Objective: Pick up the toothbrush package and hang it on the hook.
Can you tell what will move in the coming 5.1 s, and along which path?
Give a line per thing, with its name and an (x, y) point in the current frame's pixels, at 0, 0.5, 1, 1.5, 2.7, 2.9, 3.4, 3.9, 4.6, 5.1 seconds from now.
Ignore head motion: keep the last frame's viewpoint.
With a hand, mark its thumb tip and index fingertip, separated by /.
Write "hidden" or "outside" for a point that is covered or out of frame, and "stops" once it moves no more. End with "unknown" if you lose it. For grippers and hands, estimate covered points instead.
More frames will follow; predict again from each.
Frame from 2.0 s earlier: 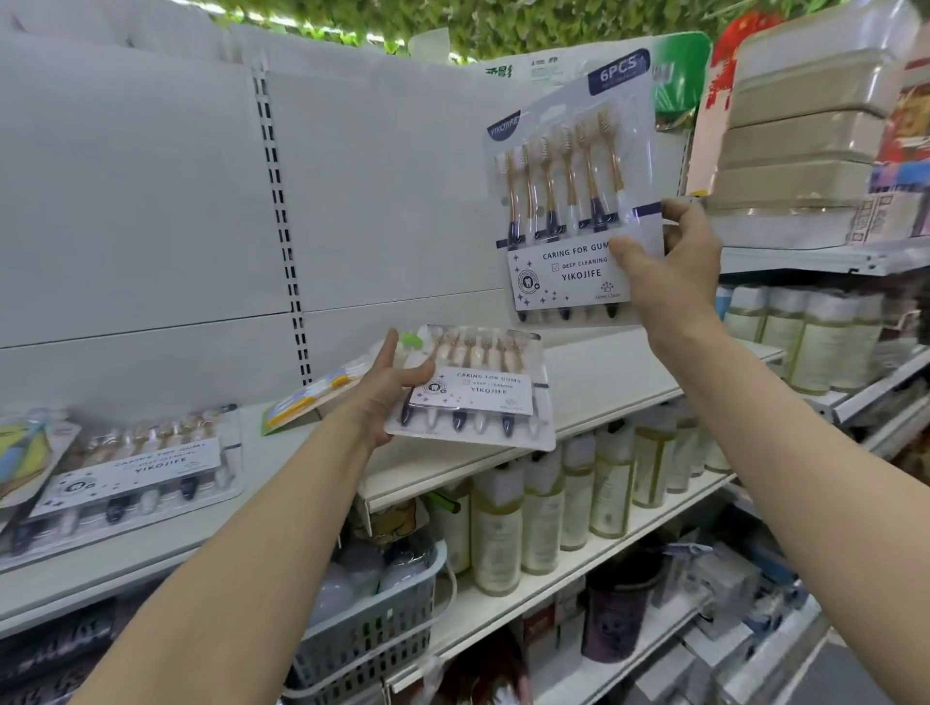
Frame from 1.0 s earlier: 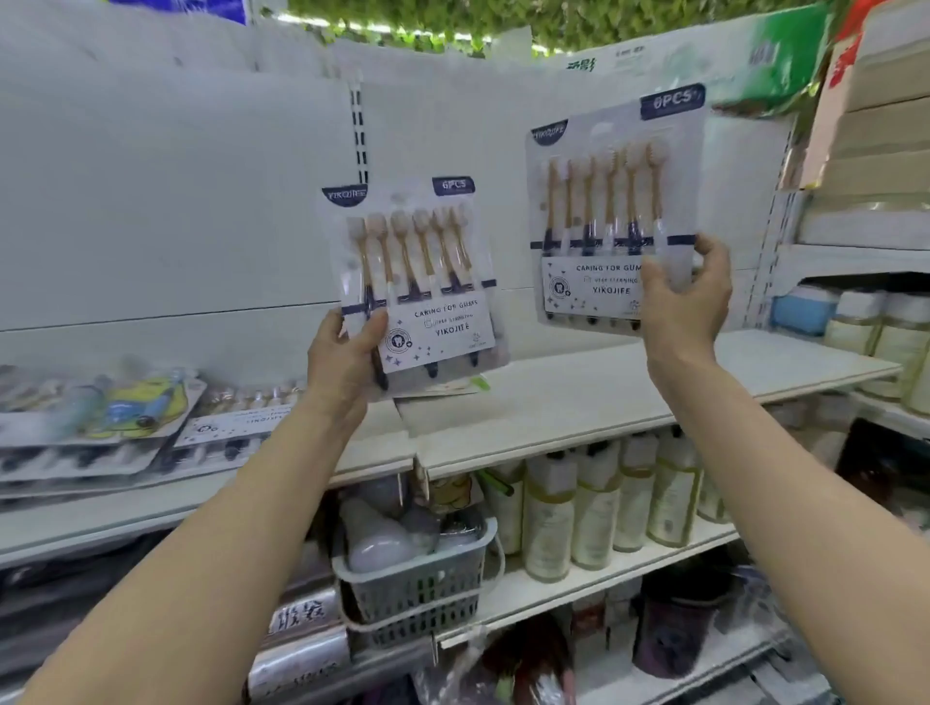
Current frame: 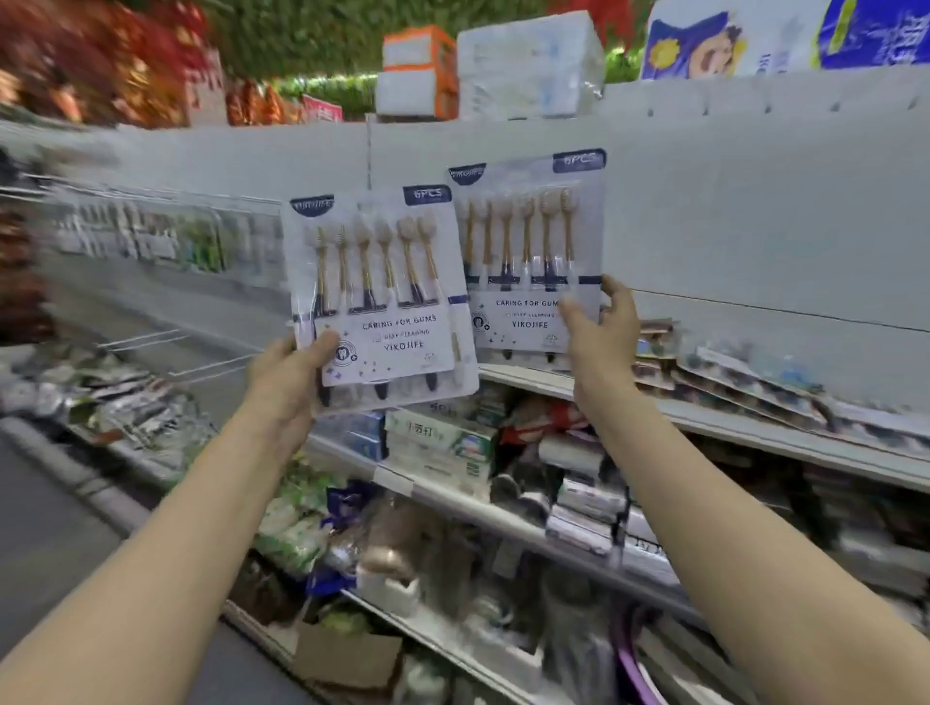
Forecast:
white six-piece toothbrush pack: (529, 259) (289, 235) (159, 209) (31, 210) (24, 222) (33, 222) (51, 217) (67, 221) stops
white six-piece toothbrush pack: (379, 298) (164, 264) (49, 234) outside outside outside outside outside outside outside
left hand: (337, 341)/(336, 333) (118, 296)/(110, 289) (13, 255)/outside outside outside outside outside outside outside (21, 244)/(36, 246)
right hand: (564, 299)/(588, 279) (312, 261)/(328, 247) (173, 233)/(190, 222) (36, 230)/(58, 219) (19, 233)/(46, 234) (36, 236)/(54, 234) (58, 231)/(69, 230) (70, 238)/(83, 239) (2, 201)/(17, 207) (37, 210)/(55, 214)

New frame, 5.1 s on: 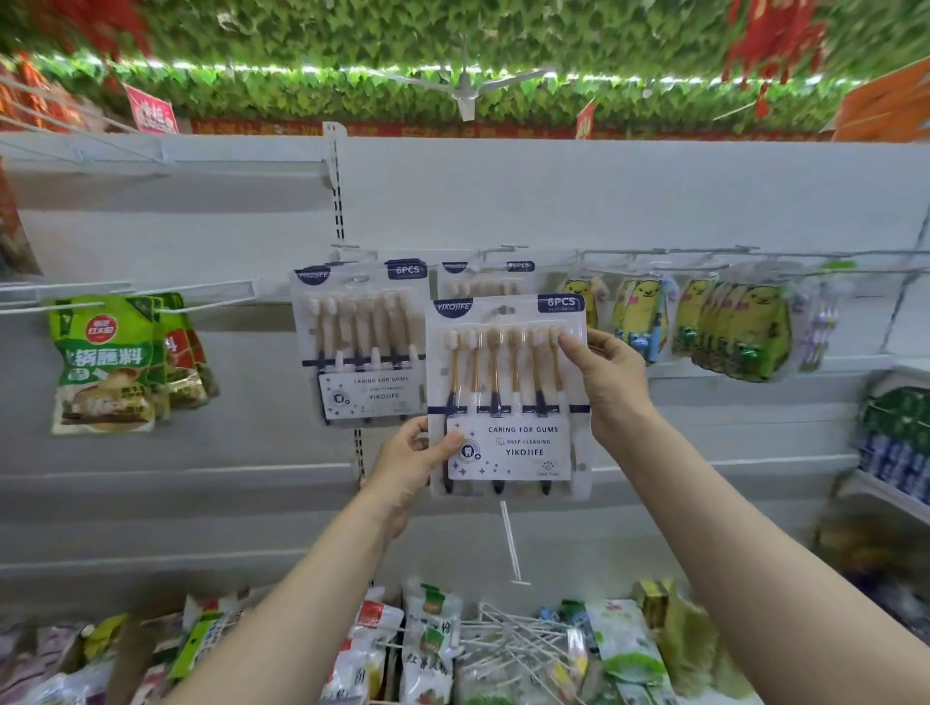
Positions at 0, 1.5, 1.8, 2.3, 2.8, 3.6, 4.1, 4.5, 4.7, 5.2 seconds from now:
white six-piece toothbrush pack: (507, 395) (510, 324) (503, 319) (500, 318) (494, 321) (573, 337) hidden hidden hidden hidden
left hand: (466, 431)/(456, 423) (470, 357)/(442, 349) (464, 352)/(446, 344) (460, 349)/(441, 342) (474, 367)/(433, 373) (789, 441)/(755, 392) outside outside outside outside
right hand: (556, 333)/(565, 334) (539, 283)/(544, 285) (532, 286)/(536, 287) (528, 286)/(534, 287) (550, 306)/(559, 304) (926, 453)/(911, 409) outside outside outside outside

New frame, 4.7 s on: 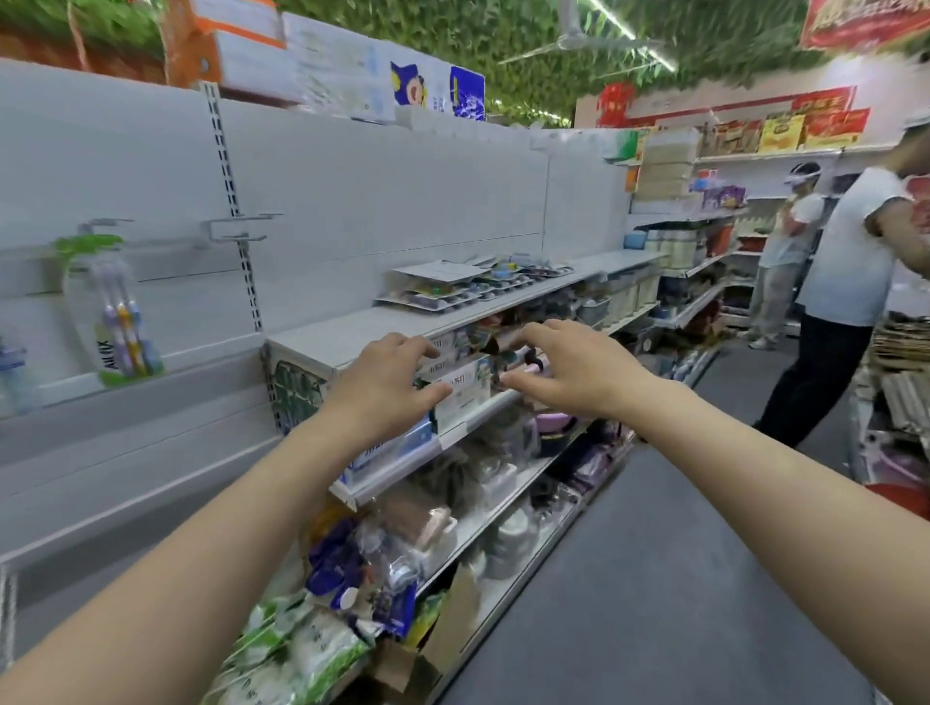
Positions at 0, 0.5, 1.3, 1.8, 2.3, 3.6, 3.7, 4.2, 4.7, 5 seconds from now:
green All-fix toothbrush three-pack: hidden hidden (564, 260) (564, 260) (564, 260) (570, 265) (570, 264) (572, 246) (576, 244) (580, 239)
yellow bear pack with blue toothbrush: hidden hidden hidden hidden (541, 264) (556, 259) (560, 259) (561, 259) (565, 259) (558, 248)
left hand: (454, 383)/(439, 351) (518, 302)/(508, 285) (566, 268)/(555, 261) (559, 250)/(545, 245) (547, 248)/(529, 249) (565, 259)/(550, 264) (568, 260)/(555, 263) (569, 263)/(550, 259) (570, 258)/(556, 260) (565, 258)/(543, 246)
right hand: (501, 373)/(510, 341) (543, 303)/(545, 283) (587, 267)/(583, 255) (581, 254)/(579, 250) (566, 254)/(563, 254) (573, 262)/(572, 257) (573, 262)/(573, 256) (577, 251)/(574, 250) (582, 250)/(578, 248) (586, 246)/(582, 245)

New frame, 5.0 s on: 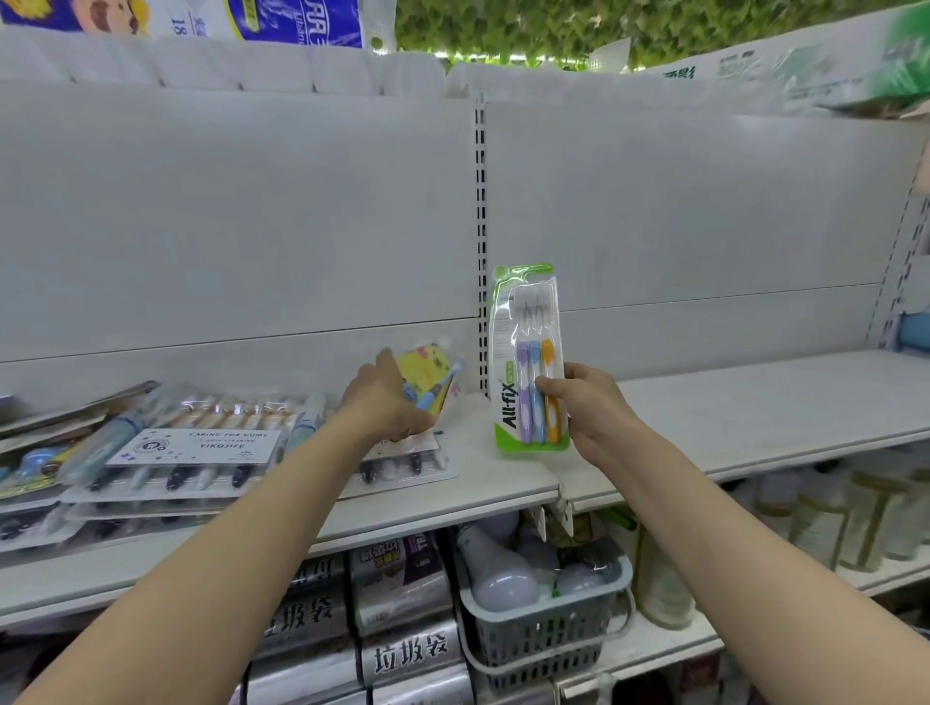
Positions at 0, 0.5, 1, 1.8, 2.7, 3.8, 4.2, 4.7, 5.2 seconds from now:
green All-fix toothbrush three-pack: (529, 358) (504, 329) (167, 373) hidden hidden outside outside outside outside
yellow bear pack with blue toothbrush: (424, 381) (368, 340) outside hidden hidden hidden hidden hidden hidden
left hand: (434, 418)/(392, 366) (384, 367)/(376, 367) outside unknown
right hand: (538, 383)/(535, 375) (515, 360)/(512, 352) (180, 390)/(171, 414) unknown

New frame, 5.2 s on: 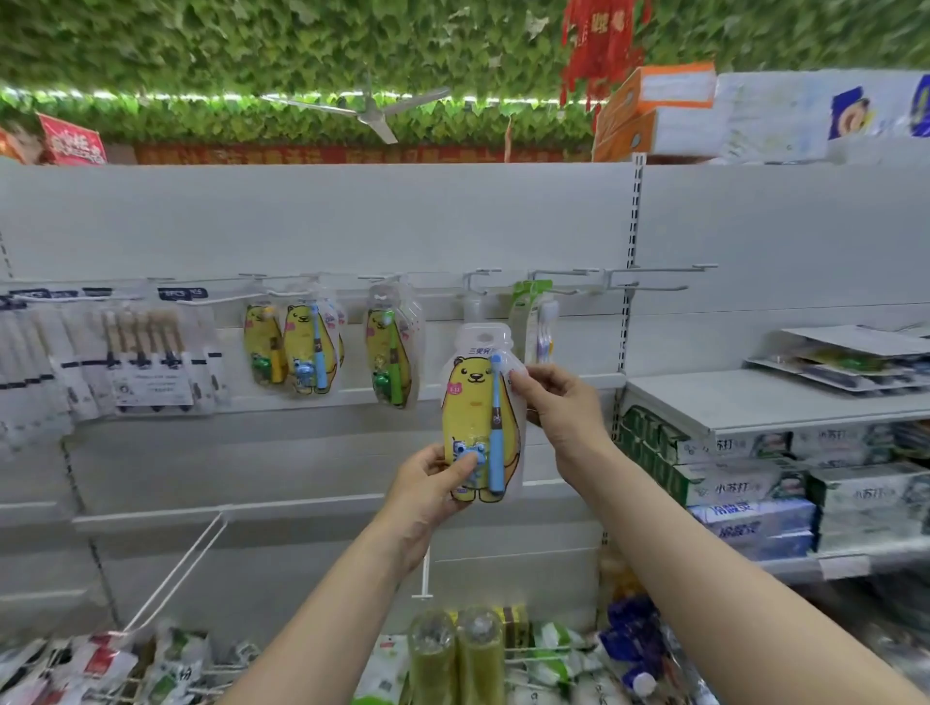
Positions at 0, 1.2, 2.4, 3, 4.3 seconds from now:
yellow bear pack with blue toothbrush: (482, 414) (451, 363) (266, 361) (266, 364) (276, 366)
left hand: (476, 459)/(476, 453) (448, 400)/(445, 396) (263, 398)/(269, 394) stops
right hand: (511, 374)/(513, 376) (476, 328)/(475, 328) (284, 320)/(286, 323) (284, 327)/(284, 329) (298, 325)/(297, 326)

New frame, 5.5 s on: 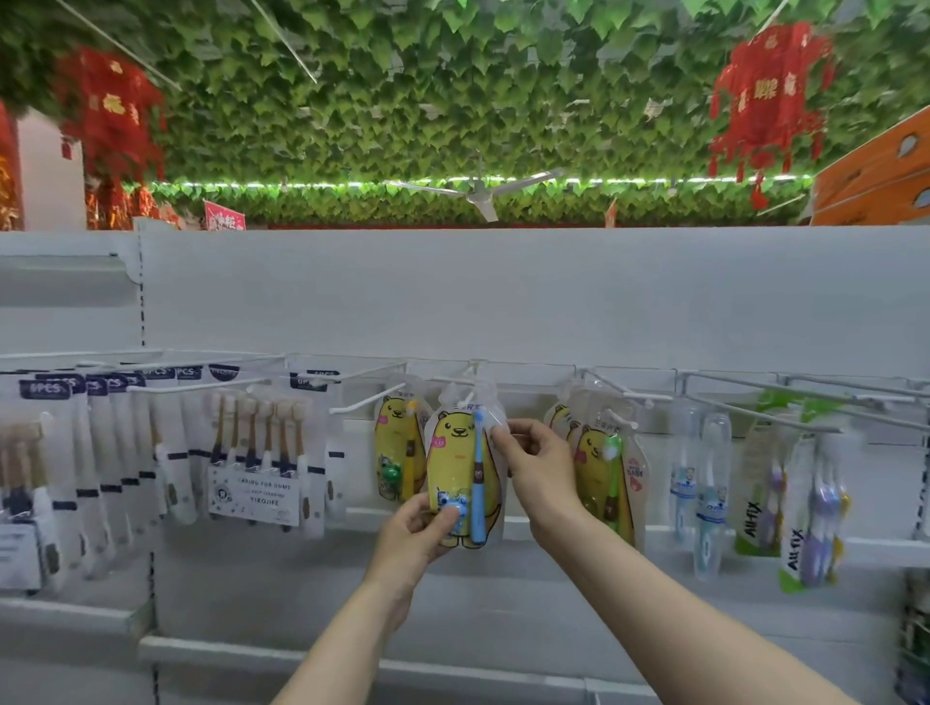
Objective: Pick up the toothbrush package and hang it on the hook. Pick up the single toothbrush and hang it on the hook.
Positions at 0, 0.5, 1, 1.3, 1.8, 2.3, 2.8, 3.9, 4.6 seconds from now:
left hand: (459, 511)/(456, 499) (446, 569)/(409, 539) outside/(796, 696) outside unknown
right hand: (498, 426)/(496, 427) (501, 506)/(528, 491) outside unknown

